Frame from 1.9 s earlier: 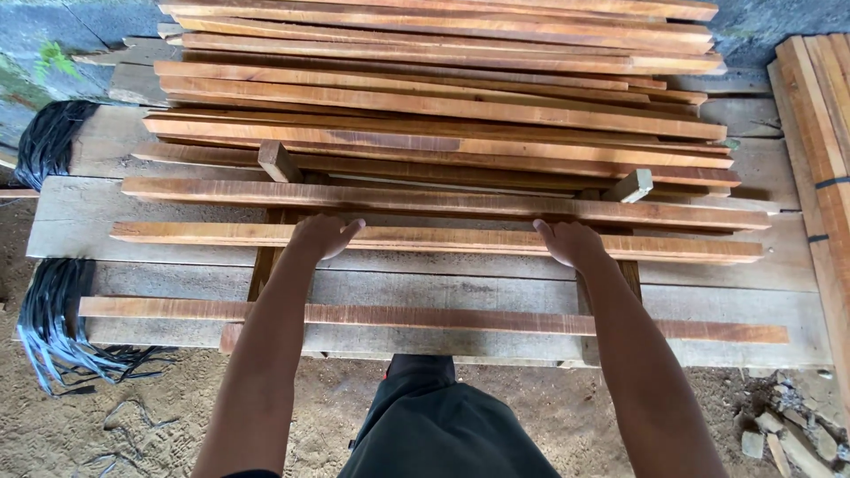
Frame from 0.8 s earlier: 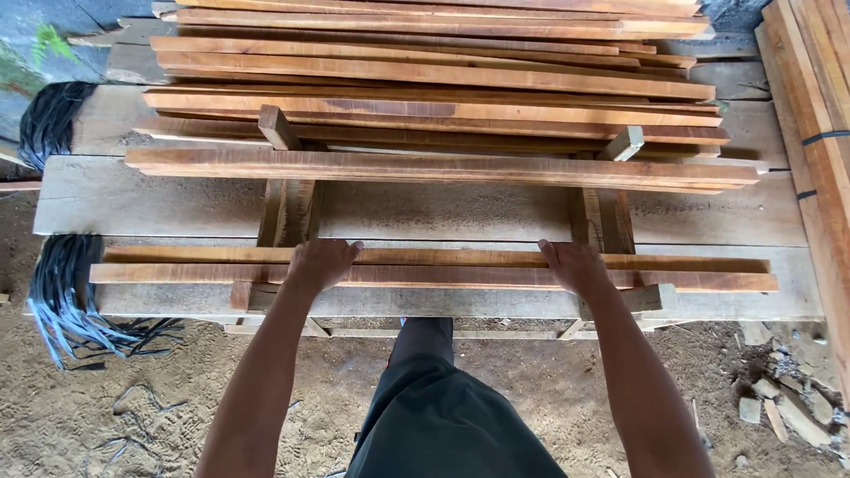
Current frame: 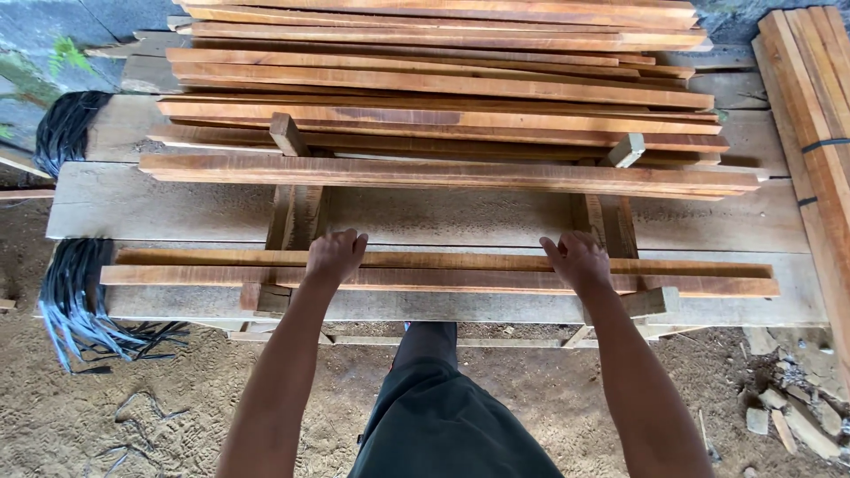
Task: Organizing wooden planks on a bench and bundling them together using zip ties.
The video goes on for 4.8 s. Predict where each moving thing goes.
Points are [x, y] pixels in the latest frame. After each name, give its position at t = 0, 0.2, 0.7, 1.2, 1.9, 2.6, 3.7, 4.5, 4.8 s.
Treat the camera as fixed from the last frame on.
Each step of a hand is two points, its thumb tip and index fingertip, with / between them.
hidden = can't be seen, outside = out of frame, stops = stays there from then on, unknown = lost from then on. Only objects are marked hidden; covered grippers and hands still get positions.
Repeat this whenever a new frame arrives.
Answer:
reddish-brown wooden plank: [449, 174] [449, 174] [449, 174] [449, 174] [440, 172] [440, 179] [446, 240] stops
left hand: [365, 240]/[350, 251] [362, 236]/[349, 248] [361, 236]/[350, 250] [363, 238]/[341, 246] [357, 179]/[352, 165] [356, 190]/[353, 171] [374, 218]/[360, 237] [362, 234]/[355, 239] [365, 233]/[348, 249]
right hand: [544, 244]/[565, 257] [537, 234]/[557, 254] [531, 235]/[551, 261] [534, 232]/[540, 231] [532, 182]/[540, 162] [532, 191]/[538, 172] [532, 232]/[547, 241] [544, 238]/[557, 240] [545, 236]/[558, 251]

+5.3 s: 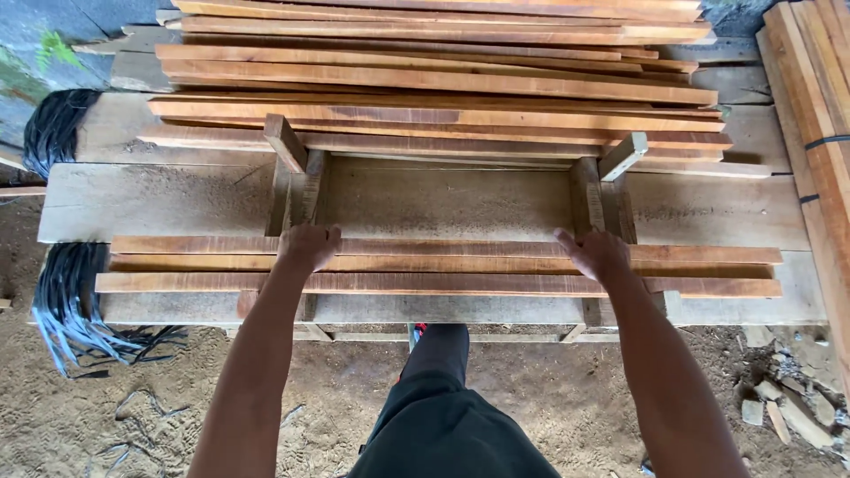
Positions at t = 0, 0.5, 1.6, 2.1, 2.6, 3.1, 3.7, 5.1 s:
yellow-orange wooden plank: [442, 264] [436, 265] [433, 266] [407, 260] [400, 254] [400, 255] [380, 259] [395, 272]
reddish-brown wooden plank: [446, 248] [441, 251] [439, 251] [417, 244] [411, 238] [413, 240] [388, 244] [397, 257]
left hand: [339, 232]/[322, 253] [332, 235]/[330, 240] [337, 234]/[332, 240] [338, 241]/[332, 239] [210, 241]/[210, 227] [205, 240]/[207, 230] [199, 241]/[203, 229] [211, 289]/[188, 255]
right hand: [560, 239]/[579, 270] [569, 236]/[575, 253] [514, 252]/[531, 251] [369, 258]/[401, 241] [399, 252]/[425, 235] [394, 247]/[426, 240] [282, 255]/[320, 241] [290, 264]/[303, 247]

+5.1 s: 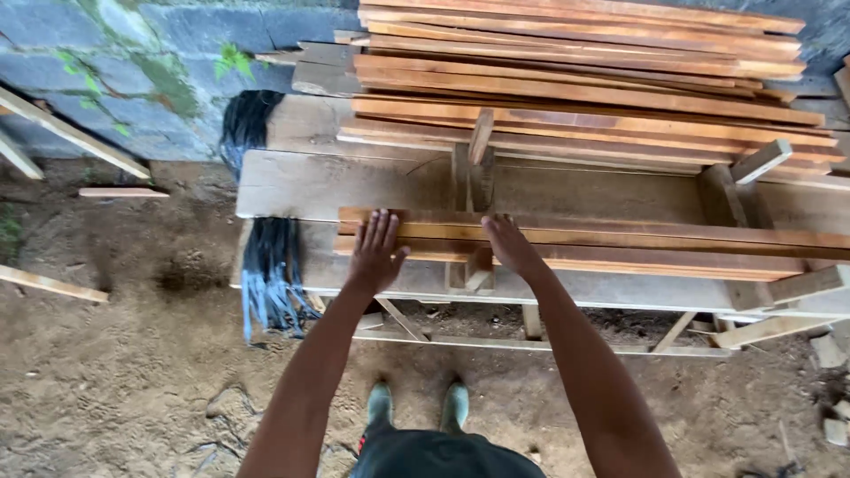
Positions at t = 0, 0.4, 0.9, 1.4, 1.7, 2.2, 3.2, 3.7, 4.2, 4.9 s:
black plastic tie strap: hidden hidden hidden hidden [281, 232] [380, 209] [553, 249] [524, 216] [550, 177] [537, 194]
left hand: [410, 248]/[396, 215] [374, 283]/[378, 244] [305, 250]/[306, 246] [302, 248]/[308, 240] [298, 229]/[299, 225] [379, 230]/[385, 223] [527, 228]/[542, 231] [467, 197]/[481, 197] [490, 167]/[494, 172] [498, 179]/[502, 178]
right hand: [486, 229]/[484, 219] [451, 235]/[462, 221] [463, 237]/[475, 233] [464, 230]/[473, 229] [462, 233]/[470, 232] [449, 232]/[460, 240] [583, 276]/[566, 270] [662, 258]/[653, 248] [631, 216]/[648, 198] [546, 188]/[542, 173]

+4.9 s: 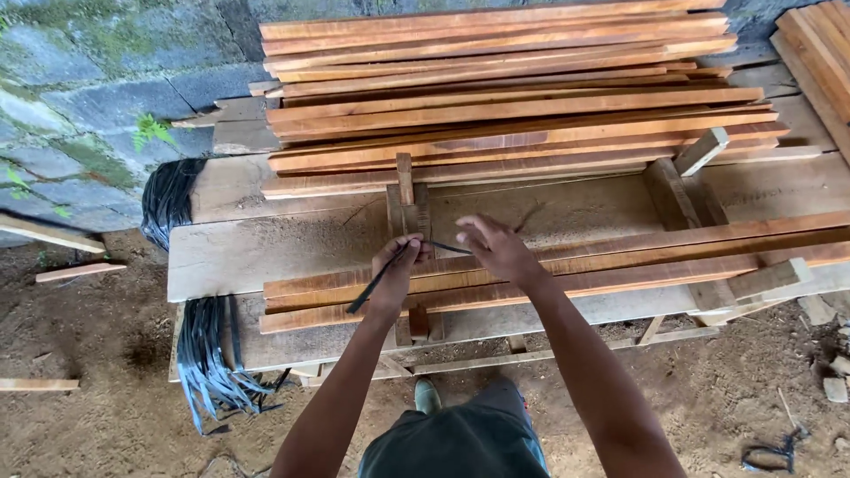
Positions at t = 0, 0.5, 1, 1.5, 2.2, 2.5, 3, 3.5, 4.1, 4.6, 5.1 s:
black plastic tie strap: [458, 250] [494, 248] [532, 234] [561, 235] [557, 255] [545, 248] [486, 252] [465, 280] [475, 300] [473, 304] [477, 298]
left hand: [414, 241]/[421, 237] [418, 234]/[431, 235] [459, 227]/[470, 230] [447, 242]/[443, 238] [496, 325]/[501, 317] [479, 315]/[477, 316] [460, 344]/[468, 327] [466, 365]/[480, 347] [457, 390]/[462, 367] [460, 408]/[466, 386] [470, 356]/[474, 343]
right hand: [466, 242]/[459, 226] [472, 247]/[470, 247] [492, 230]/[489, 226] [502, 223]/[499, 219] [484, 257]/[485, 262] [480, 253]/[479, 258] [488, 245]/[491, 243] [462, 276]/[458, 275] [478, 320]/[478, 306] [479, 321]/[471, 303] [479, 310]/[471, 294]

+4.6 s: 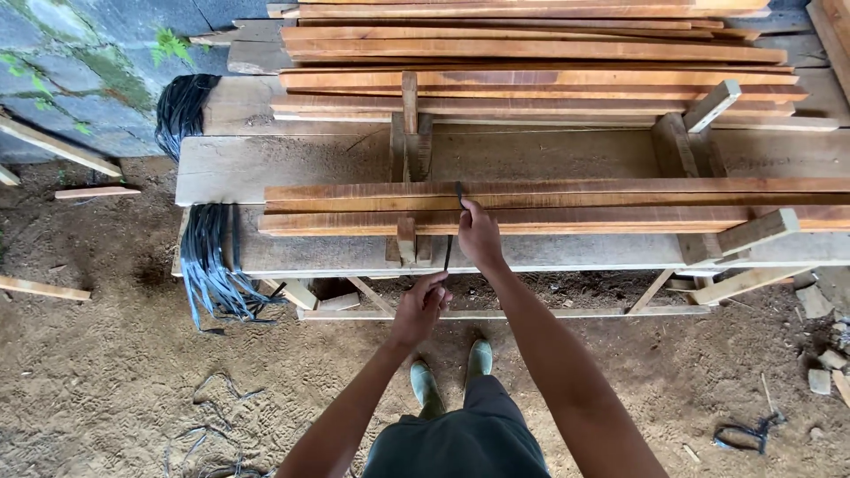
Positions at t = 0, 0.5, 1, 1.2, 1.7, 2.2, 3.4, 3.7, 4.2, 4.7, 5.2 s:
black plastic tie strap: [460, 198] [464, 192] [458, 171] [456, 157] [453, 168] [447, 165] [447, 170] [447, 177] [450, 171] [451, 161] [454, 174]
left hand: [438, 291]/[445, 274] [450, 241]/[456, 232] [456, 188]/[455, 186] [456, 165]/[453, 165] [457, 146]/[455, 146] [449, 151]/[446, 156] [454, 148]/[455, 162] [454, 151]/[449, 157] [452, 141]/[452, 149] [446, 127]/[445, 146] [445, 144]/[446, 156]
right hand: [463, 214]/[459, 201] [465, 205]/[459, 192] [465, 149]/[451, 146] [458, 148]/[450, 144] [456, 135]/[455, 138] [455, 130]/[450, 125] [454, 132]/[463, 141] [453, 137]/[455, 139] [456, 137]/[454, 132] [456, 129]/[457, 122] [464, 124]/[461, 132]

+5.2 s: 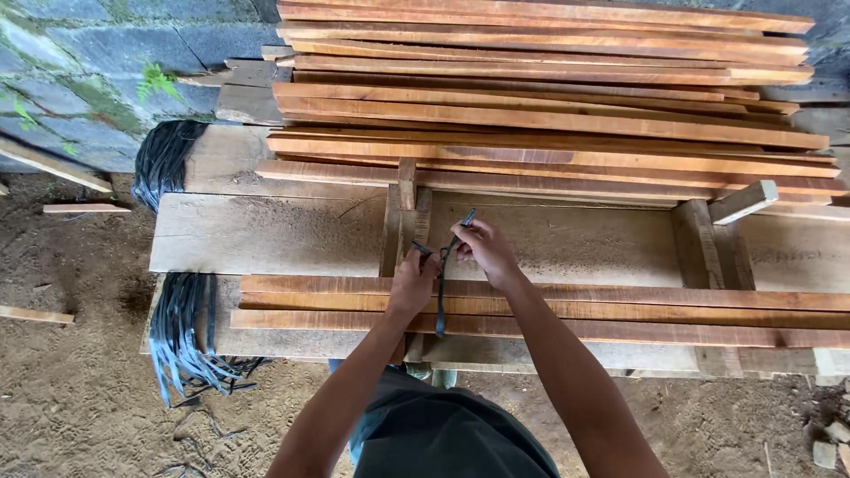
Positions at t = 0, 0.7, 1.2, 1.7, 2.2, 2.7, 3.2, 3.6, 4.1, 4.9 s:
left hand: [432, 252]/[434, 259] [441, 257]/[425, 272] [442, 257]/[441, 261] [433, 255]/[431, 263] [438, 279]/[423, 292] [436, 266]/[429, 282] [436, 253]/[447, 272] [434, 264]/[439, 285] [430, 284]/[443, 304] [432, 272]/[443, 290]
right hand: [455, 228]/[453, 231] [460, 237]/[461, 243] [444, 250]/[442, 257] [449, 242]/[443, 256] [456, 240]/[449, 257] [457, 232]/[451, 246] [450, 229]/[453, 238] [450, 228]/[454, 241] [450, 229]/[449, 243] [442, 234]/[444, 250]

